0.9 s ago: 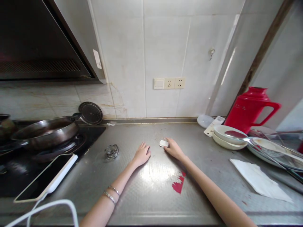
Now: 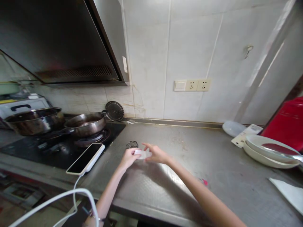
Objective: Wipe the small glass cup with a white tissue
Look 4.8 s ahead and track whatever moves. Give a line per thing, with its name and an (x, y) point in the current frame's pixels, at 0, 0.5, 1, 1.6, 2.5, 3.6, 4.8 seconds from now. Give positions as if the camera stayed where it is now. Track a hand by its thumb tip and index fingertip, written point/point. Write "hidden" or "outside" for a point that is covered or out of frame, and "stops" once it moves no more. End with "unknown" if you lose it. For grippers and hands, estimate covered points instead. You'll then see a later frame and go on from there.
small glass cup: (132, 145) (132, 145) (133, 147) (132, 147) (148, 142) (178, 151) (178, 152)
small folded white tissue: (143, 154) (131, 153) (134, 152) (132, 152) (149, 147) (179, 157) (180, 159)
left hand: (141, 155)/(142, 151) (130, 157)/(122, 147) (134, 156)/(131, 144) (132, 155)/(131, 145) (147, 150)/(147, 140) (177, 160)/(177, 150) (178, 163)/(175, 147)
right hand: (144, 162)/(141, 145) (140, 151)/(139, 151) (137, 158)/(135, 142) (135, 155)/(133, 144) (151, 150)/(149, 139) (182, 161)/(178, 147) (186, 161)/(185, 150)

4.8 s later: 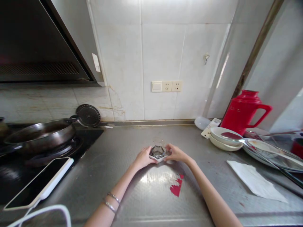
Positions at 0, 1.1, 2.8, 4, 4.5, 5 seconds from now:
small folded white tissue: (159, 159) (158, 148) (160, 155) hidden hidden hidden
left hand: (157, 164)/(154, 148) (158, 151)/(158, 149) (160, 162)/(157, 148) stops
right hand: (165, 160)/(163, 149) (162, 148)/(163, 149) (165, 160)/(158, 160) (165, 161)/(158, 159) (166, 163)/(157, 159) unknown

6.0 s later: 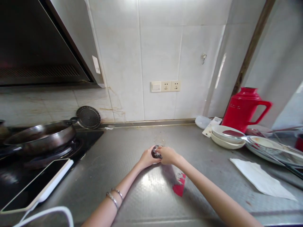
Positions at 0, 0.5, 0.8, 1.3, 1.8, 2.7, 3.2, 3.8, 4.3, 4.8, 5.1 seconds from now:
small glass cup: (156, 152) (157, 152) (157, 147) (156, 144) (154, 138) (157, 138) (151, 143) (153, 141) (156, 139) (154, 145) (155, 140)
small folded white tissue: hidden hidden (157, 149) (157, 145) (153, 142) (157, 141) (153, 144) (152, 143) (155, 142) (156, 146) (153, 143)
left hand: (161, 161)/(159, 149) (162, 163)/(159, 148) (150, 139)/(150, 140) (155, 134)/(160, 139) (151, 131)/(156, 133) (152, 129)/(159, 131) (151, 129)/(157, 137) (153, 131)/(154, 134) (152, 130)/(158, 131) (156, 135)/(159, 138) (152, 132)/(156, 134)
right hand: (162, 160)/(156, 155) (165, 159)/(162, 160) (165, 152)/(160, 153) (163, 147)/(158, 148) (155, 151)/(151, 146) (157, 147)/(155, 145) (158, 150)/(154, 149) (156, 152)/(150, 147) (158, 147)/(156, 147) (162, 149)/(158, 150) (158, 151)/(151, 147)

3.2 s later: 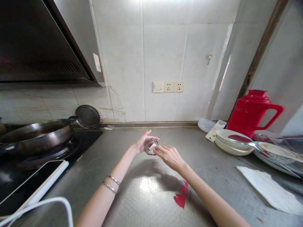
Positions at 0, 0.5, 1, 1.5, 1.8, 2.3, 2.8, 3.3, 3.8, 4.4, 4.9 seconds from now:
small glass cup: (151, 146) (154, 144) (157, 143) (154, 148) (155, 143) (158, 142) (156, 146) (157, 143) (155, 146) (154, 144) (157, 142)
left hand: (151, 131)/(158, 140) (153, 134)/(155, 136) (152, 132)/(159, 134) (157, 137)/(160, 141) (153, 135)/(157, 137) (153, 135)/(160, 135) (156, 136)/(161, 140) (153, 135)/(159, 137) (150, 131)/(161, 137) (153, 134)/(156, 137) (154, 133)/(159, 134)
right hand: (158, 155)/(154, 153) (156, 156)/(150, 151) (159, 151)/(157, 150) (163, 153)/(159, 154) (158, 156)/(152, 150) (158, 151)/(155, 148) (164, 152)/(160, 153) (154, 152)/(152, 149) (164, 151)/(158, 151) (153, 156)/(151, 152) (157, 151)/(157, 149)

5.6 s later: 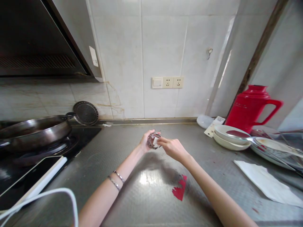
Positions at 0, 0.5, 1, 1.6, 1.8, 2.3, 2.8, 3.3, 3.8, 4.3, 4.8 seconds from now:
left hand: (154, 131)/(159, 133) (152, 130)/(157, 132) (151, 130)/(157, 134) (152, 130)/(157, 134) (152, 129)/(158, 134) (148, 128)/(157, 134) (153, 132)/(156, 135) (153, 130)/(158, 134) (151, 134)/(154, 137) (153, 134)/(155, 137) unknown
right hand: (164, 146)/(158, 146) (153, 148)/(152, 148) (160, 148)/(157, 148) (158, 148)/(155, 146) (154, 148)/(154, 145) (159, 148)/(157, 147) (158, 152)/(153, 147) (153, 148)/(153, 146) (160, 149)/(155, 149) (159, 149)/(156, 148) (153, 148)/(152, 148)

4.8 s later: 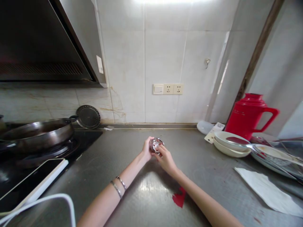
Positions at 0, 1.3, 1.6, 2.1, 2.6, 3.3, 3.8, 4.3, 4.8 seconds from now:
right hand: (153, 153)/(153, 152) (155, 155)/(152, 150) (160, 152)/(155, 149) (164, 152)/(156, 153) (154, 155)/(149, 151) (162, 152)/(155, 151) (155, 152)/(153, 150) (160, 153)/(154, 152) (155, 154)/(152, 155)

